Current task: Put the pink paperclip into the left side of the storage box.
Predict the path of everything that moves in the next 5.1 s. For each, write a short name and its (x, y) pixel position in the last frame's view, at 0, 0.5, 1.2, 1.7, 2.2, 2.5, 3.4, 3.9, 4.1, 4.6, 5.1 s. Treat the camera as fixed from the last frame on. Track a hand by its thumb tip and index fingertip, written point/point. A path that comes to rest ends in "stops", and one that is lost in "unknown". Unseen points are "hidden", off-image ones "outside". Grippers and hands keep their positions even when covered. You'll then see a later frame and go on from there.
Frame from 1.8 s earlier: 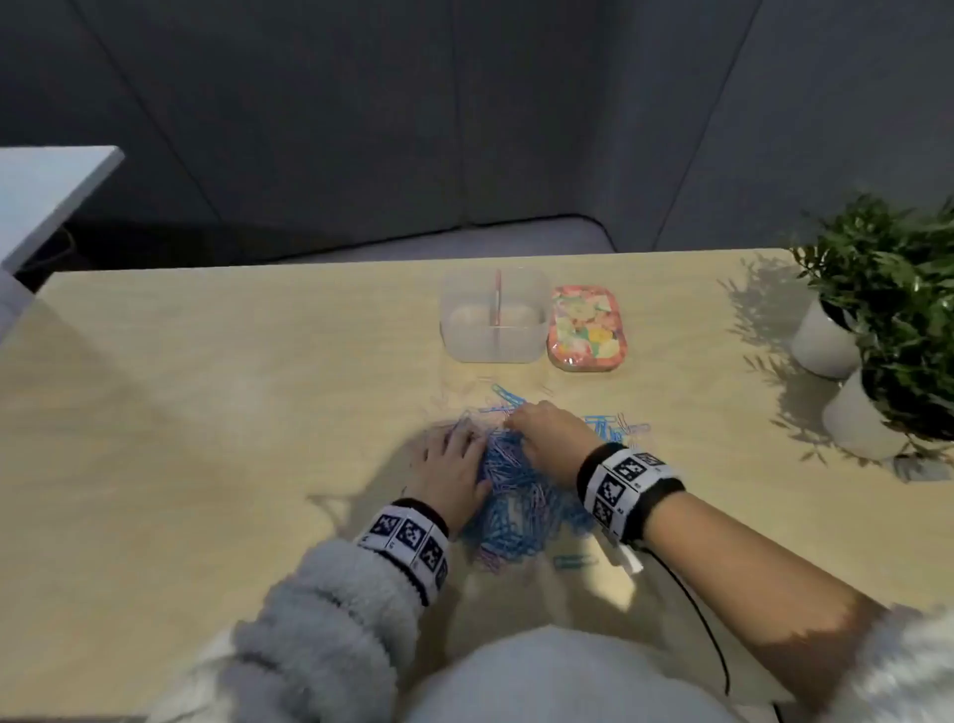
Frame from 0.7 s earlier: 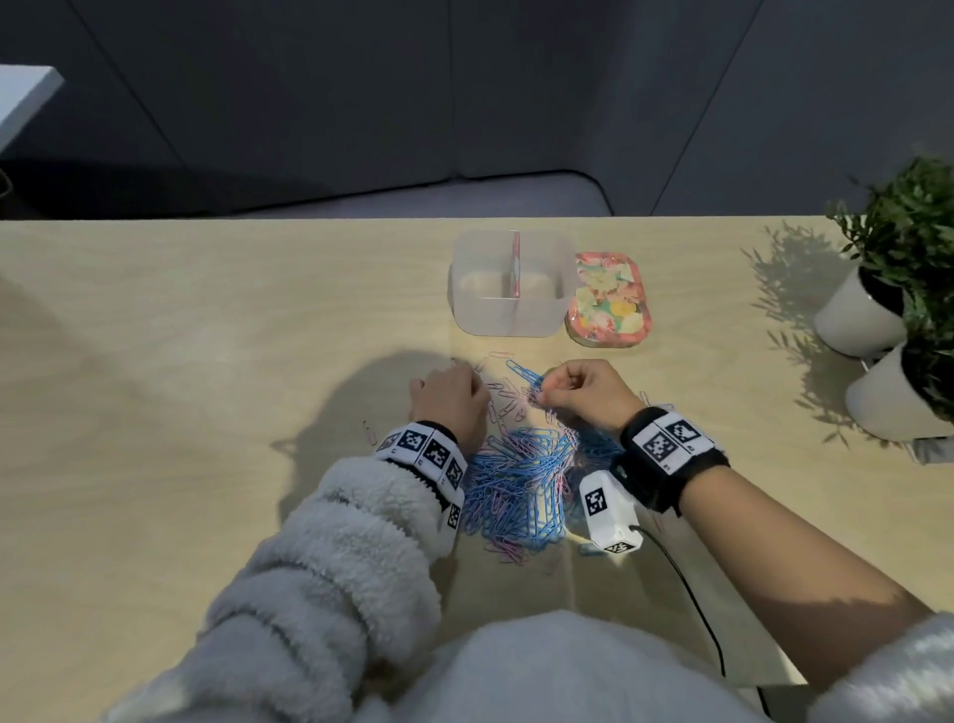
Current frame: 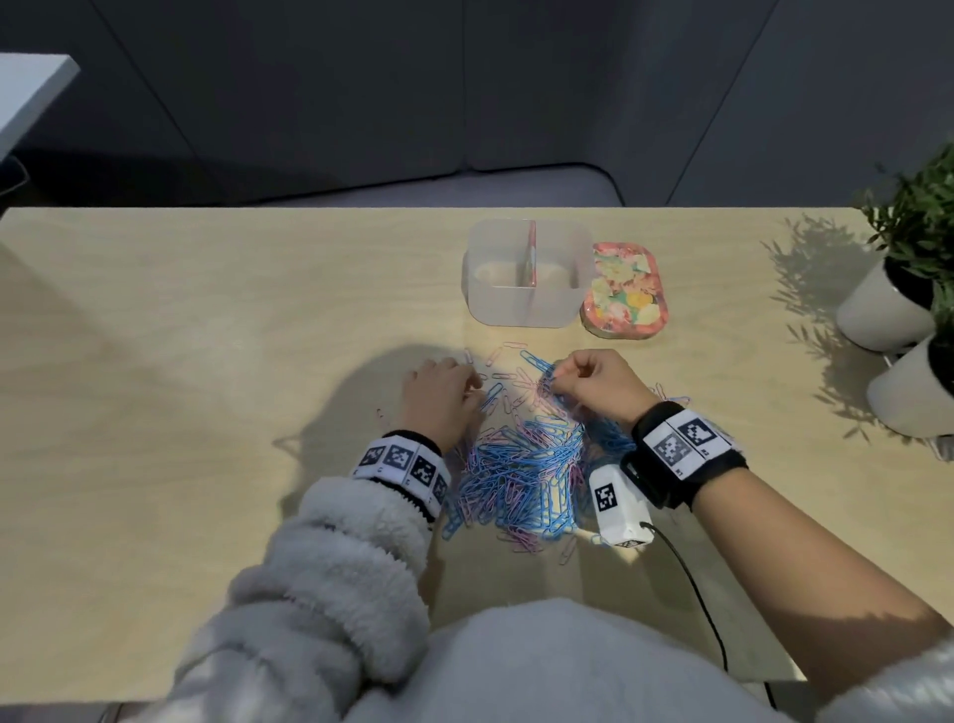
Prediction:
blue paperclip: (535, 361) (535, 361) (537, 350) (540, 363) (527, 353) (591, 358) (638, 364) stops
left hand: (481, 384)/(475, 380) (479, 383)/(482, 380) (525, 379)/(523, 364) (492, 365)/(506, 366) (468, 375)/(464, 362) (458, 447)/(445, 440) (464, 417)/(458, 412) (472, 388)/(464, 370) (480, 377)/(473, 356) (493, 395)/(483, 358) (491, 400)/(478, 363)
right hand: (555, 385)/(557, 387) (564, 361)/(565, 360) (555, 340)/(559, 337) (569, 382)/(557, 384) (541, 353)/(541, 360) (607, 359)/(604, 369) (628, 412)/(633, 402) (551, 375)/(538, 377) (566, 348)/(555, 347) (538, 365)/(525, 352) (533, 395)/(523, 350)

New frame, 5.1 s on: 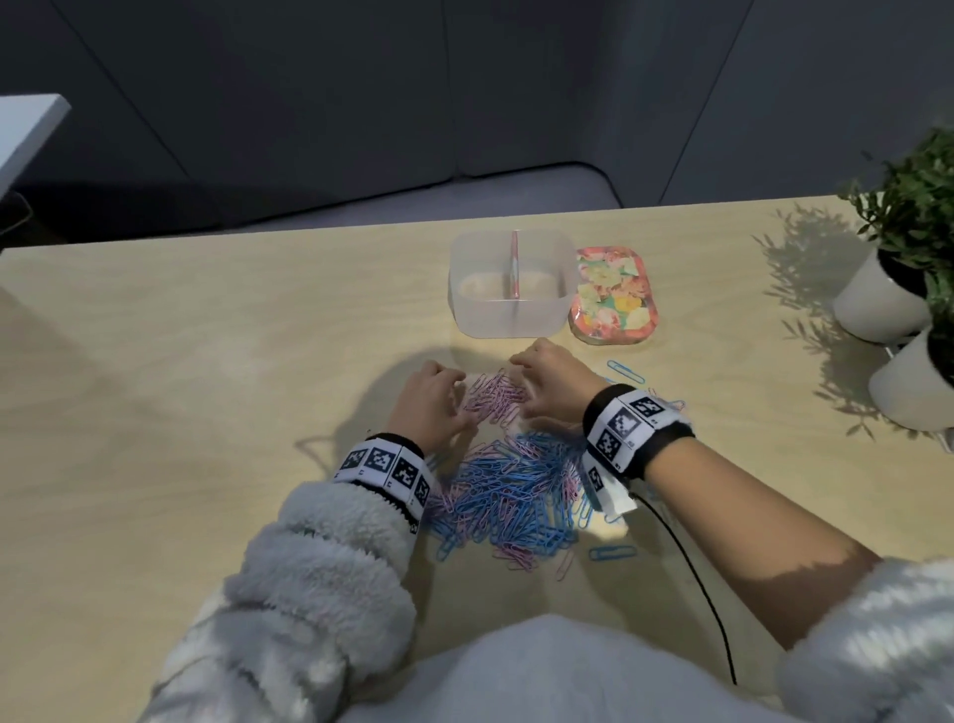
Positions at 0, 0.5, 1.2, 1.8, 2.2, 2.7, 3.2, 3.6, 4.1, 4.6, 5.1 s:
bunch of pink paperclips: (504, 395) (499, 398) (497, 269) (485, 280) (477, 288) (477, 288) (477, 288) hidden hidden hidden hidden
bunch of pink paperclips: (480, 397) (485, 400) (475, 312) (472, 297) (470, 288) (470, 288) (470, 288) hidden hidden hidden hidden
bunch of pink paperclips: hidden hidden hidden (500, 401) (489, 398) (483, 397) (490, 395) (492, 268) (474, 289) stops
left hand: (481, 415)/(467, 377) (482, 392)/(482, 391) (476, 308)/(481, 307) (468, 298)/(470, 302) (466, 395)/(466, 395) (486, 408)/(478, 391) (473, 400)/(472, 392) (465, 404)/(465, 390) (470, 368)/(467, 364) (475, 265)/(478, 280) (450, 413)/(446, 409)
right hand: (524, 407)/(512, 362) (511, 390)/(503, 392) (499, 263)/(497, 271) (536, 377)/(523, 366) (505, 401)/(497, 384) (487, 406)/(488, 394) (506, 385)/(503, 386) (509, 271)/(500, 273) (529, 338)/(517, 349) (573, 384)/(559, 385) (539, 403)/(543, 398)

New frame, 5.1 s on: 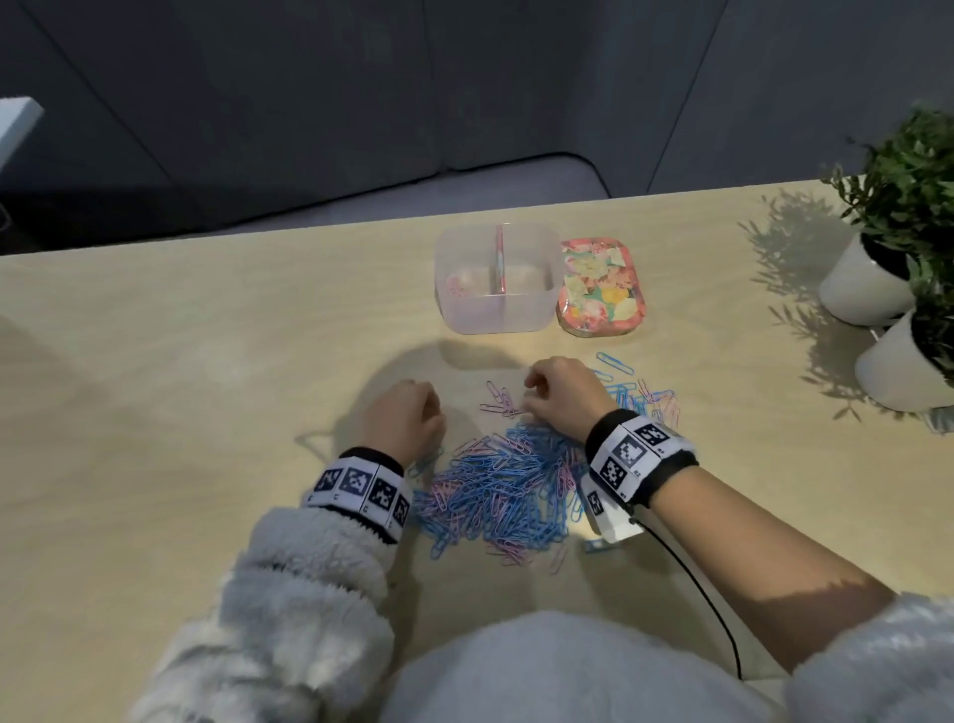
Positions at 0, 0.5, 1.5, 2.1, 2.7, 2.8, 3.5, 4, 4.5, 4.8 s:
left hand: (440, 411)/(436, 407) (495, 395)/(497, 376) (464, 417)/(473, 401) (482, 466)/(482, 462) (483, 430)/(473, 429) (471, 410)/(468, 414) (402, 499)/(398, 493) (363, 448)/(357, 438) (431, 431)/(428, 419) (444, 446)/(434, 432)
right hand: (529, 397)/(533, 392) (510, 403)/(507, 405) (501, 420)/(498, 415) (513, 423)/(514, 428) (531, 444)/(530, 444) (526, 433)/(519, 434) (481, 447)/(475, 447) (425, 461)/(442, 456) (479, 407)/(475, 409) (458, 421)/(460, 413)

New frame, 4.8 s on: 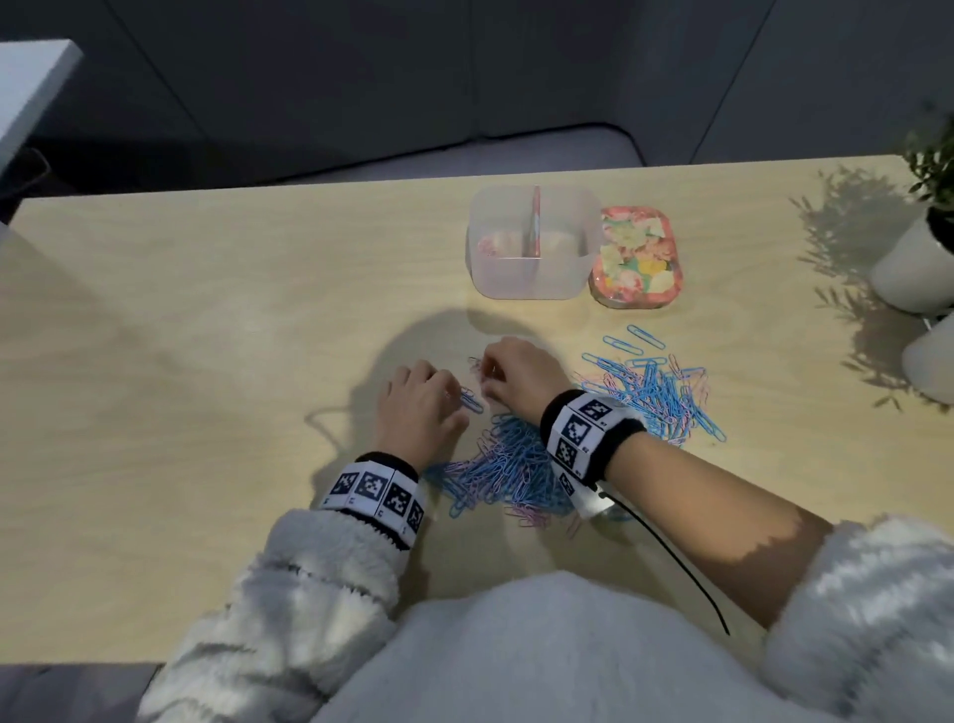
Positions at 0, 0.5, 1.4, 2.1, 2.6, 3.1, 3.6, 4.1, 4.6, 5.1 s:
bunch of pink paperclips: hidden (497, 373) (497, 373) (497, 373) (497, 373) (500, 382) (502, 380) (498, 373) (496, 374) (508, 236)
left hand: (467, 408)/(458, 393) (482, 449)/(483, 444) (471, 404)/(460, 382) (478, 405)/(479, 400) (482, 467)/(487, 464) (483, 388)/(480, 371) (493, 401)/(487, 360) (481, 379)/(494, 369) (480, 372)/(485, 370) (478, 369)/(478, 364)
right hand: (483, 384)/(485, 376) (530, 367)/(524, 367) (504, 402)/(503, 390) (519, 457)/(516, 458) (508, 399)/(508, 402) (517, 377)/(508, 370) (522, 379)/(515, 372) (511, 371)/(504, 369) (511, 367)/(510, 369) (524, 239)/(517, 240)

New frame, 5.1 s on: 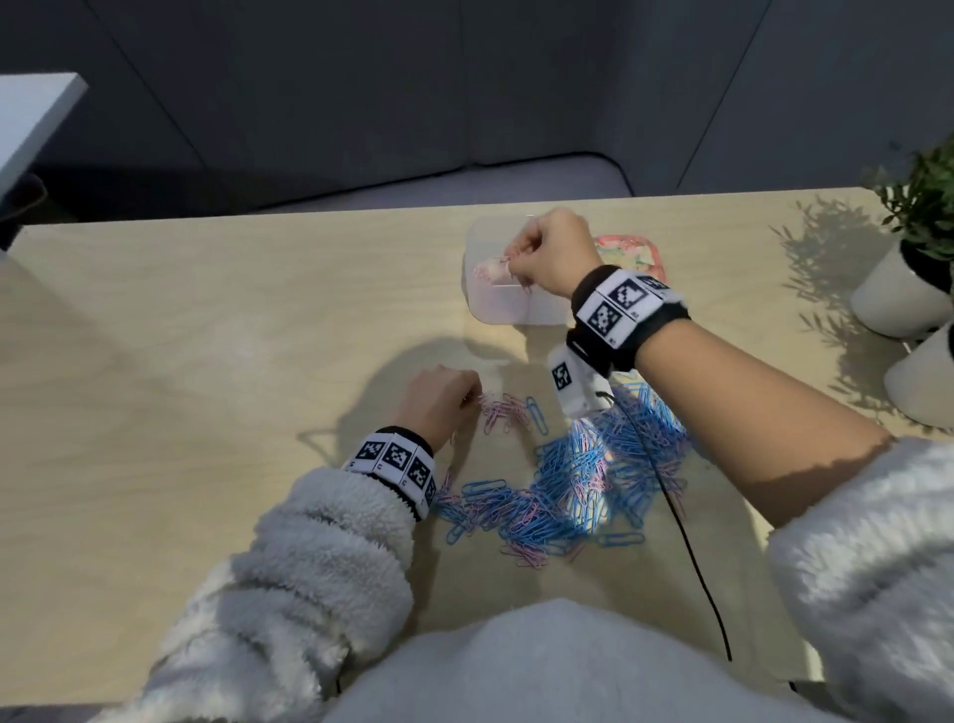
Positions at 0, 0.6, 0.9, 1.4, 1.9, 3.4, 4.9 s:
bunch of pink paperclips: (504, 411) (504, 411) (504, 411) (504, 411) (494, 407) (530, 277) (499, 276)
left hand: (475, 393)/(475, 389) (495, 253)/(496, 245) (493, 260)/(499, 270) (460, 428)/(448, 416) (493, 421)/(476, 397) (488, 320)/(493, 315) (399, 428)/(416, 427)
right hand: (519, 267)/(513, 268) (540, 351)/(528, 356) (545, 416)/(540, 413) (570, 400)/(558, 403) (501, 415)/(513, 400) (552, 276)/(533, 283) (468, 463)/(467, 457)

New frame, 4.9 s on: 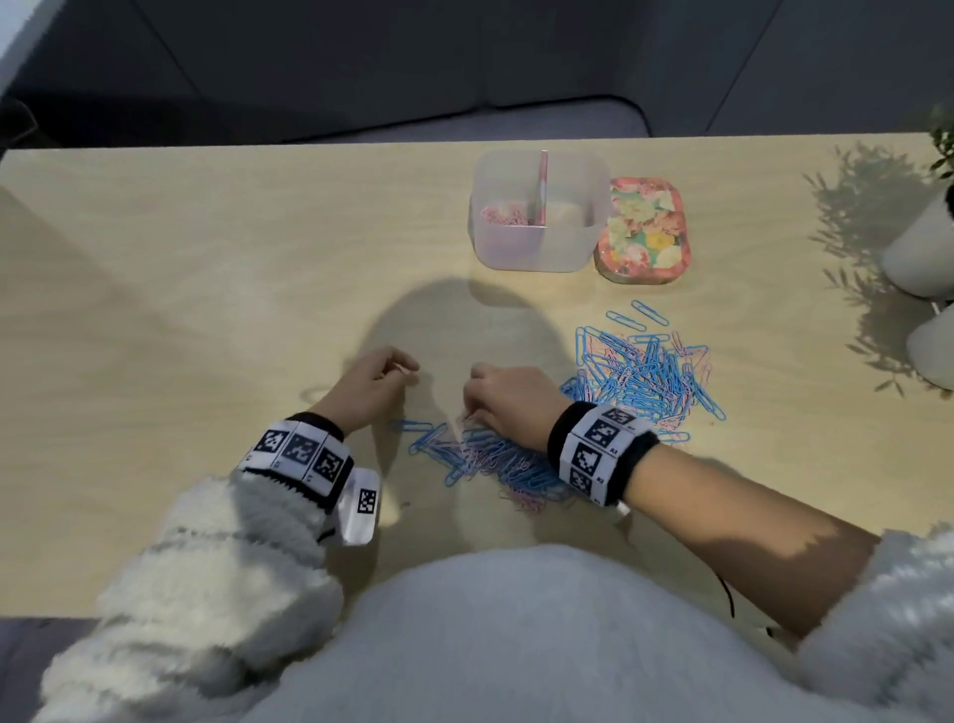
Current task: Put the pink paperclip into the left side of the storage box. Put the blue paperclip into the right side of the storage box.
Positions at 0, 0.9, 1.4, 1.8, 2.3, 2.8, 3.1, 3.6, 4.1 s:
left hand: (400, 372)/(417, 372) (450, 423)/(444, 423) (461, 405)/(444, 417) (455, 435)/(451, 429) (470, 425)/(465, 423) (474, 451)/(451, 442) (465, 423)/(456, 428) (529, 192)/(513, 201) (471, 183)/(496, 170)
right hand: (469, 409)/(468, 404) (537, 366)/(532, 383) (510, 394)/(510, 394) (473, 451)/(474, 437) (521, 406)/(526, 406) (551, 364)/(539, 365) (511, 408)/(514, 407) (525, 416)/(535, 422) (527, 176)/(536, 178)

